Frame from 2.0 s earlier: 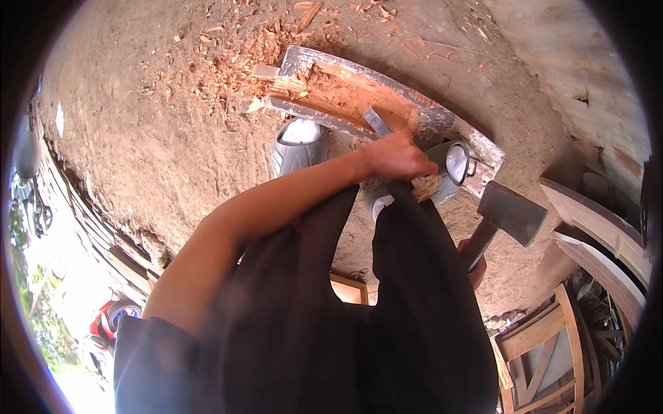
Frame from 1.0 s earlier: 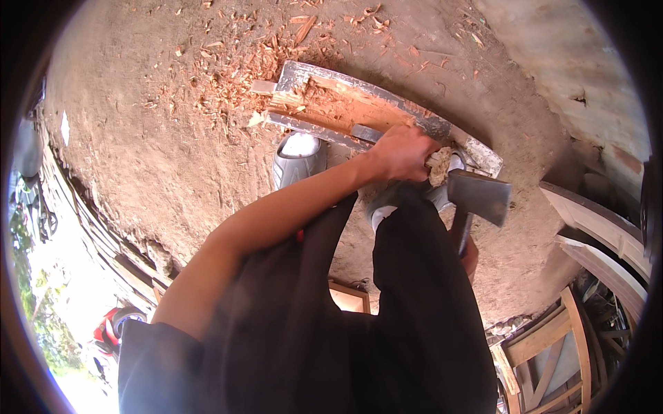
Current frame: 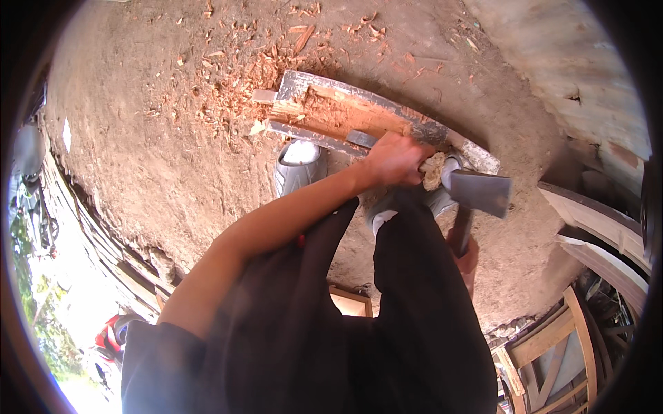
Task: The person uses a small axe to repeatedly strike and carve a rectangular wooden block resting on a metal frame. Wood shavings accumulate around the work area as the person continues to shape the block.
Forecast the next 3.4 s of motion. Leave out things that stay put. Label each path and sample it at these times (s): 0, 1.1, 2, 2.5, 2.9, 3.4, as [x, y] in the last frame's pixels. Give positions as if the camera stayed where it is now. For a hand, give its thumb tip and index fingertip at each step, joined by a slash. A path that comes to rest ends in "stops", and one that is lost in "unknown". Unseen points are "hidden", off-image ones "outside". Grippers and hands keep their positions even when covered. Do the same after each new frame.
small axe with wooden handle: [471, 203] [459, 201] [500, 213] [509, 209] [503, 199] [474, 179]
metal chisel with frayed handle: [395, 154] [394, 156] [400, 152] [400, 143] [397, 134] [396, 140]
left hand: [414, 173]/[425, 157] [416, 178]/[423, 160] [421, 172]/[430, 156] [425, 158]/[428, 146] [421, 146]/[427, 130] [419, 152]/[423, 140]
right hand: [443, 244]/[448, 236] [444, 240]/[450, 235] [458, 252]/[465, 247] [455, 246]/[462, 239] [451, 233]/[457, 224] [445, 231]/[452, 219]

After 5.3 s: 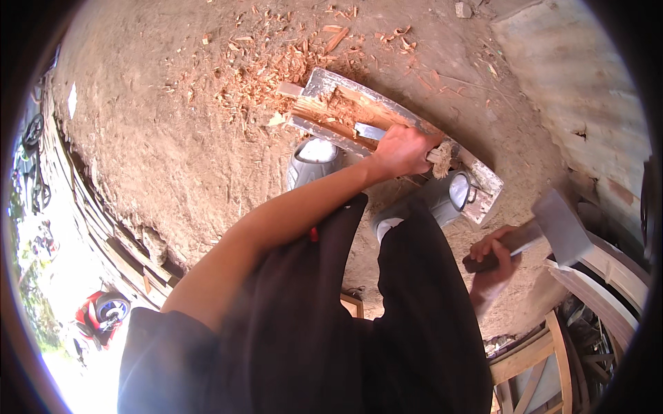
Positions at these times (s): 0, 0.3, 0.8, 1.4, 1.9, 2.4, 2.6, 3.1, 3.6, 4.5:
small axe with wooden handle: [539, 232] [495, 193] [491, 201] [459, 184] [449, 180] [486, 208] [493, 214] [486, 205] [499, 198] [483, 189]
metal chisel with frayed handle: [402, 145] [400, 147] [399, 143] [389, 146] [376, 143] [407, 161] [419, 165] [420, 159] [418, 154] [414, 154]
left hand: [426, 161]/[431, 148] [422, 165]/[427, 152] [420, 160]/[426, 146] [412, 165]/[415, 154] [400, 163]/[418, 141] [422, 187]/[447, 165] [433, 187]/[452, 171] [440, 175]/[444, 164] [439, 166]/[444, 156] [437, 169]/[441, 159]
right hand: [499, 239]/[495, 231] [474, 214]/[466, 223] [483, 223]/[466, 227] [460, 218]/[452, 220] [449, 213]/[439, 212] [487, 240]/[466, 237] [497, 246]/[473, 245] [473, 233]/[464, 233] [485, 224]/[474, 228] [478, 217]/[464, 224]

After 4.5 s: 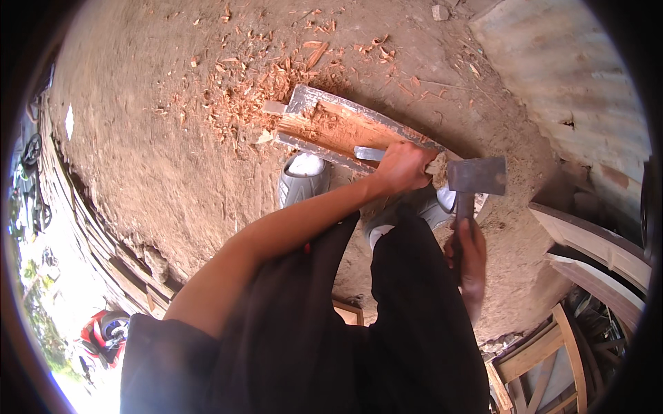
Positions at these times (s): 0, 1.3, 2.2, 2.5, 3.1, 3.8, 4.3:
small axe with wooden handle: [469, 189] [462, 199] [482, 211] [479, 212] [478, 215] [504, 218] [505, 186]
metal chisel with frayed handle: [400, 160] [390, 167] [406, 175] [405, 174] [413, 189] [421, 180] [415, 165]
left hand: [424, 173]/[427, 163] [411, 188]/[415, 175] [425, 194]/[428, 183] [426, 194]/[430, 182] [426, 214]/[435, 205] [434, 204]/[431, 190] [445, 180]/[439, 169]
right hand: [466, 217]/[453, 225] [464, 227]/[448, 235] [488, 242]/[466, 246] [482, 246]/[461, 246] [487, 246]/[461, 250] [508, 248]/[482, 247] [513, 221]/[488, 222]

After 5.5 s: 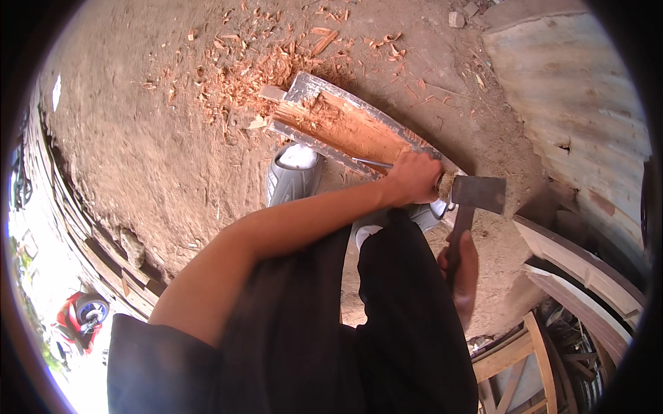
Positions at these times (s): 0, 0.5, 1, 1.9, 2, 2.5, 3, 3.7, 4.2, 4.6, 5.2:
small axe with wooden handle: [470, 204] [491, 214] [468, 219] [428, 219] [424, 220] [481, 228] [468, 228] [465, 230] [533, 192] [457, 131] [471, 149]
metal chisel with frayed handle: [405, 173] [404, 174] [398, 177] [387, 177] [387, 178] [400, 184] [404, 187] [345, 107] [369, 115] [375, 133] [367, 118]
left hand: [429, 187]/[428, 179] [428, 194]/[427, 182] [424, 201]/[421, 187] [402, 194]/[401, 183] [398, 193]/[399, 179] [420, 205]/[418, 192] [419, 213]/[421, 198] [364, 83]/[342, 96] [400, 111]/[395, 118] [402, 154]/[408, 130] [400, 120]/[393, 125]
right hand: [472, 231]/[451, 240] [487, 240]/[464, 244] [475, 250]/[455, 256] [438, 257]/[428, 258] [428, 261]/[422, 260] [485, 261]/[459, 261] [477, 262]/[453, 260] [475, 262]/[446, 261] [512, 233]/[500, 219] [451, 194]/[453, 194] [468, 209]/[455, 208]

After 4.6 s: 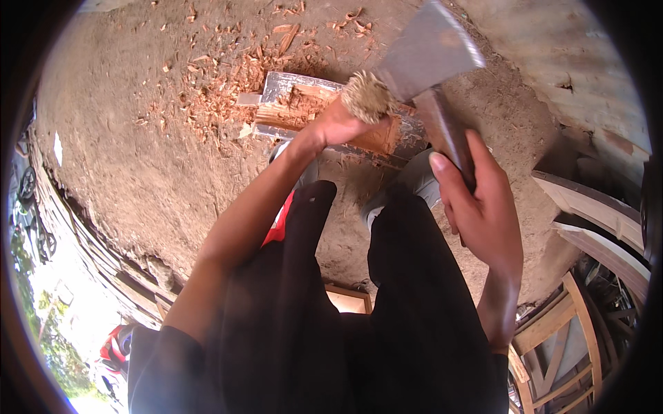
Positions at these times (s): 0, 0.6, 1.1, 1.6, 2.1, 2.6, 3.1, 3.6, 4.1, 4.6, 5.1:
small axe with wooden handle: [430, 88] [449, 104] [429, 88] [416, 87] [455, 117] [420, 75] [386, 77] [407, 99] [433, 78] [409, 55] [362, 60]
metal chisel with frayed handle: [358, 113] [344, 99] [346, 101] [357, 121] [327, 115] [337, 95] [326, 115] [317, 173] [310, 103] [329, 94] [337, 106]
left hand: [390, 128]/[392, 102] [378, 93]/[374, 101] [380, 103]/[375, 106] [383, 141]/[389, 114] [363, 127]/[357, 111] [370, 98]/[368, 94] [354, 129]/[357, 108] [344, 186]/[326, 172] [330, 98]/[347, 97] [363, 89]/[367, 97] [372, 115]/[374, 94]
right hand: [439, 158]/[444, 158] [459, 171]/[448, 173] [444, 163]/[438, 165] [432, 154]/[438, 153] [466, 177]/[454, 179] [444, 144]/[435, 151] [408, 140]/[416, 146] [423, 167]/[418, 178] [452, 143]/[432, 144] [443, 122]/[428, 143] [387, 121]/[410, 136]

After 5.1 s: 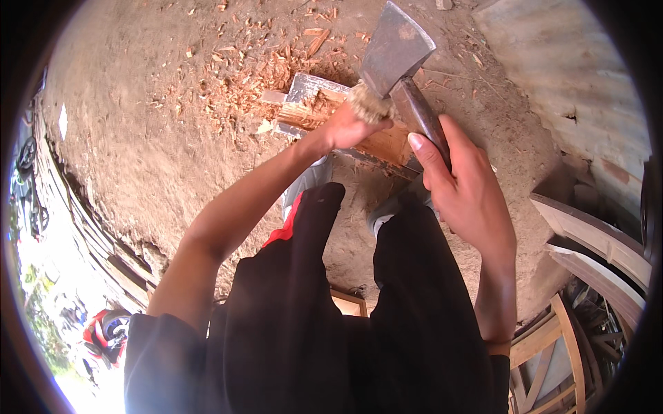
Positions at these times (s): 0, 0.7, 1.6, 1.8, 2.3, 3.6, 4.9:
small axe with wooden handle: [401, 78] [458, 118] [517, 199] [540, 242] [542, 295] [478, 128] [471, 145]
metal chisel with frayed handle: [359, 115] [348, 108] [360, 169] [346, 156] [288, 96] [359, 128] [369, 121]
left hand: [392, 127]/[395, 108] [369, 107]/[373, 106] [371, 182]/[380, 165] [365, 177]/[372, 159] [328, 108]/[335, 97] [388, 138]/[387, 125] [404, 129]/[394, 127]
right hand: [418, 135]/[433, 151] [466, 174]/[455, 180] [506, 249]/[509, 235] [520, 289]/[515, 278] [520, 321]/[509, 315] [491, 199]/[478, 183] [465, 203]/[465, 167]

